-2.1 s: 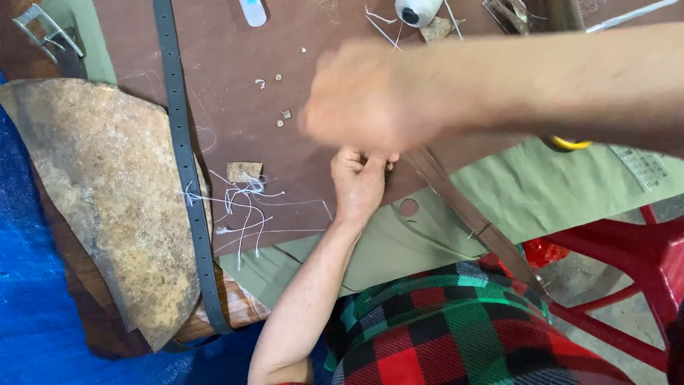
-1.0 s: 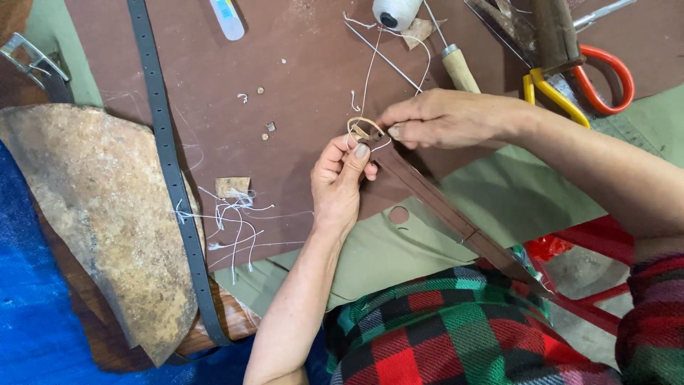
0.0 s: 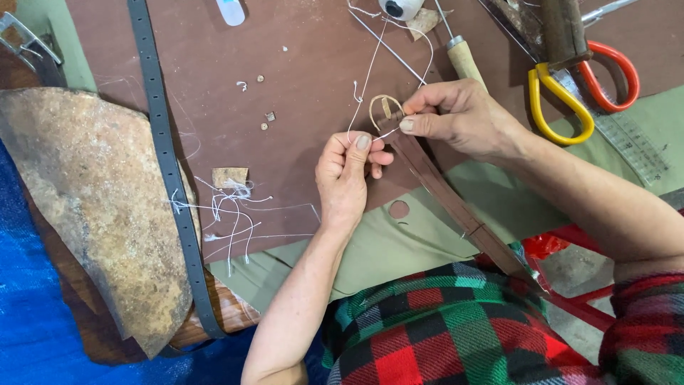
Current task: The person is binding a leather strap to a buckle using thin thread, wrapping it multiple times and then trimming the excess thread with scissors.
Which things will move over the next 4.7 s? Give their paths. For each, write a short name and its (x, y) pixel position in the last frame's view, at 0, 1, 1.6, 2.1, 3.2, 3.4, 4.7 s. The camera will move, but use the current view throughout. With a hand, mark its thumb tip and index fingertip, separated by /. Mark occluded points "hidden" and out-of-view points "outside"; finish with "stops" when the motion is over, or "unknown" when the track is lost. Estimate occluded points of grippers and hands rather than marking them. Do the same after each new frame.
thin white thread: (379, 137) (387, 138) (401, 132) (397, 125) (407, 121) (415, 118) (365, 134)
left hand: (363, 135)/(372, 140) (365, 137)/(349, 104) (391, 138)/(389, 126) (385, 127)/(389, 121) (392, 132)/(389, 132) (389, 130)/(384, 141) (390, 124)/(379, 137)
right hand: (394, 127)/(394, 118) (407, 127)/(402, 123) (415, 123)/(411, 118) (411, 118)/(409, 116) (427, 132)/(419, 123) (448, 119)/(443, 119) (324, 131)/(328, 138)

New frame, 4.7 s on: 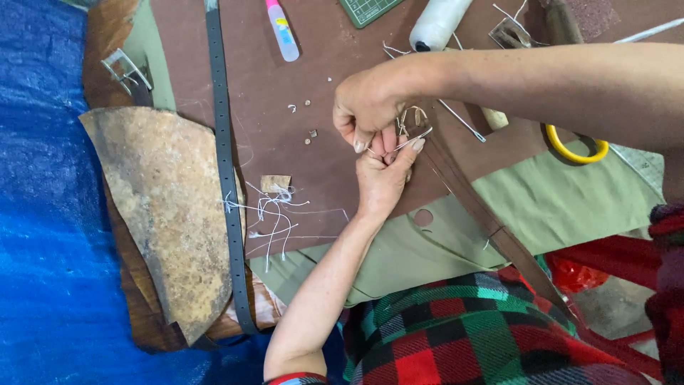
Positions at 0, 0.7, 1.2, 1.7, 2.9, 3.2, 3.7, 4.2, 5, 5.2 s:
thin white thread: (395, 148) (406, 142) (411, 136) (421, 136) (415, 146) stops
left hand: (417, 141)/(407, 152) (413, 145)/(409, 149) (404, 145)/(401, 146) (410, 147)/(407, 147) (419, 153)/(404, 142) stops
right hand: (361, 143)/(364, 149) (376, 125)/(376, 124) (425, 112)/(427, 116) (445, 95)/(451, 98) (430, 138)/(427, 132) (428, 136)/(424, 132) (429, 135)/(425, 134) (430, 135)/(431, 139) stops

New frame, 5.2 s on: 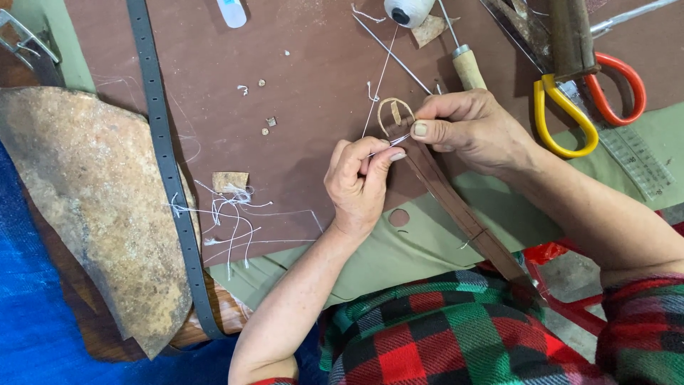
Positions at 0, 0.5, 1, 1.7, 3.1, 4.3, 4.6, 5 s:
brown leather strap with buckle: (449, 199) (454, 201) (452, 202) (438, 174) (427, 176) (443, 174) (442, 175) (445, 182)
thin white thread: (392, 142) (397, 136) (372, 130) (349, 123) (348, 125) (353, 128) (350, 129) (350, 138)
left hand: (399, 149)/(383, 143) (389, 143)/(385, 133) (354, 139)/(351, 127) (392, 122)/(386, 109) (385, 125)/(383, 118) (363, 122)/(373, 123) (357, 123)/(368, 122) (355, 133)/(367, 132)
right hand: (409, 131)/(409, 134) (411, 125)/(412, 124) (409, 116)/(406, 112) (405, 113)/(406, 115) (413, 124)/(411, 119) stops

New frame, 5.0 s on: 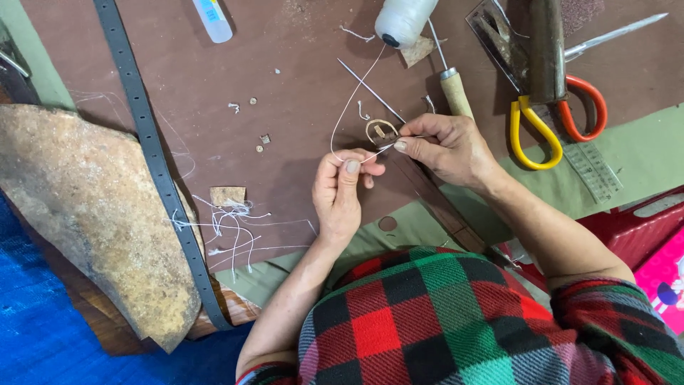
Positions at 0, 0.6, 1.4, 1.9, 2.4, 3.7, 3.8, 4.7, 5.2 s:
brown leather strap with buckle: (431, 200) (433, 201) (432, 201) (432, 201) (439, 198) (456, 200) (456, 200) (453, 208) (451, 211)
thin white thread: (344, 160) (347, 158) (347, 157) (349, 158) (346, 153) (370, 149) (370, 154) (422, 132) (426, 157)
left hand: (350, 159)/(360, 157) (390, 154)/(381, 138) (381, 145)/(383, 138) (382, 146)/(382, 140) (366, 147)/(370, 140) (350, 145)/(355, 153) (351, 154)/(355, 161) (413, 159)/(418, 157) (449, 147)/(455, 143)
right hand: (400, 145)/(400, 137) (400, 144)/(400, 135) (417, 134)/(411, 123) (396, 160)/(396, 142) (403, 152)/(406, 141) (420, 153)/(426, 146) (421, 150)/(428, 145) (404, 162)/(416, 157) (404, 176)/(404, 168)

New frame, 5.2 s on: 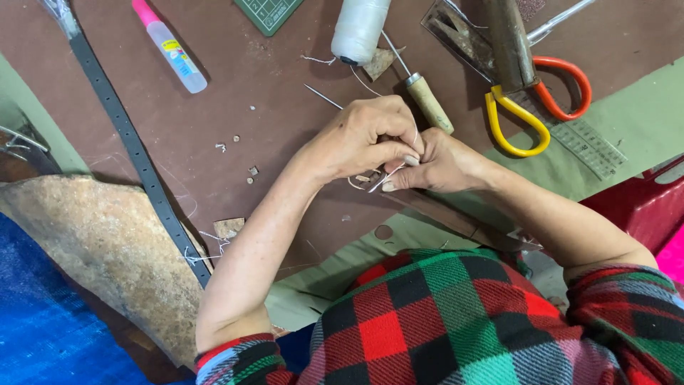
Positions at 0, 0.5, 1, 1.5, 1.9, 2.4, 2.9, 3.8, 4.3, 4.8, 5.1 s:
brown leather strap with buckle: (438, 214) (435, 210) (438, 198) (434, 194) (430, 193) (427, 191) (428, 189) (419, 195) stops
thin white thread: (401, 166) (394, 151) (343, 156) (333, 151) (329, 145) (333, 141) (340, 140) (370, 125) (357, 129) (374, 130) (369, 133)
left hand: (418, 155)/(423, 150) (400, 136)/(399, 126) (355, 166)/(354, 163) (333, 163)/(338, 161) (331, 150)/(338, 153) (331, 148)/(338, 150) (337, 146)/(343, 149) (360, 136)/(353, 130) (361, 141)/(357, 141) (346, 139)/(356, 130) (344, 138)/(357, 131)
right hand: (387, 186)/(386, 178) (386, 184)/(386, 172) (390, 155)/(393, 147) (379, 145)/(383, 139) (373, 141)/(378, 136) (366, 144)/(370, 137) (368, 141)/(369, 135) (395, 120)/(380, 109) (362, 126)/(364, 136) (391, 91)/(359, 65) (433, 95)/(423, 67)

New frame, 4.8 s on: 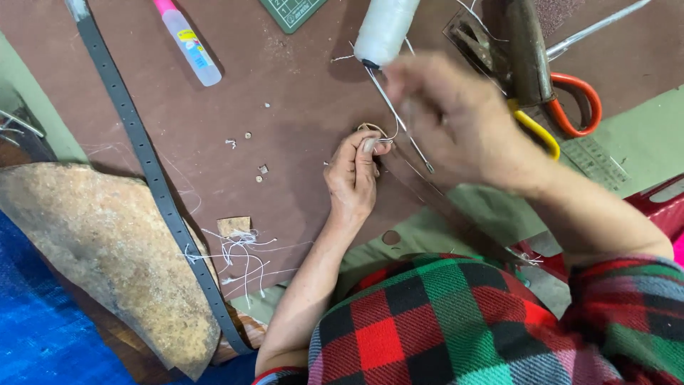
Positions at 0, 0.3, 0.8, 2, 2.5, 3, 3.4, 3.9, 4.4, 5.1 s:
thin white thread: (393, 136) (389, 139) (367, 164) (374, 153) (379, 155) (381, 154) (386, 148) (387, 149) (380, 154) (372, 157)
left hand: (365, 144)/(375, 135) (363, 142)/(375, 136) (364, 142)/(376, 135) (357, 141)/(368, 132) (356, 148)/(360, 137) (387, 157)/(384, 146) (387, 152)/(382, 150) (378, 160)/(375, 164) (367, 164)/(363, 168) (349, 167)/(349, 151)
right hand: (424, 99)/(395, 70) (461, 105)/(456, 77) (381, 154)/(365, 109) (390, 155)/(386, 153) (392, 145)/(395, 152) (393, 140)/(395, 149) (392, 140)/(393, 146) (400, 136)/(399, 132) stops

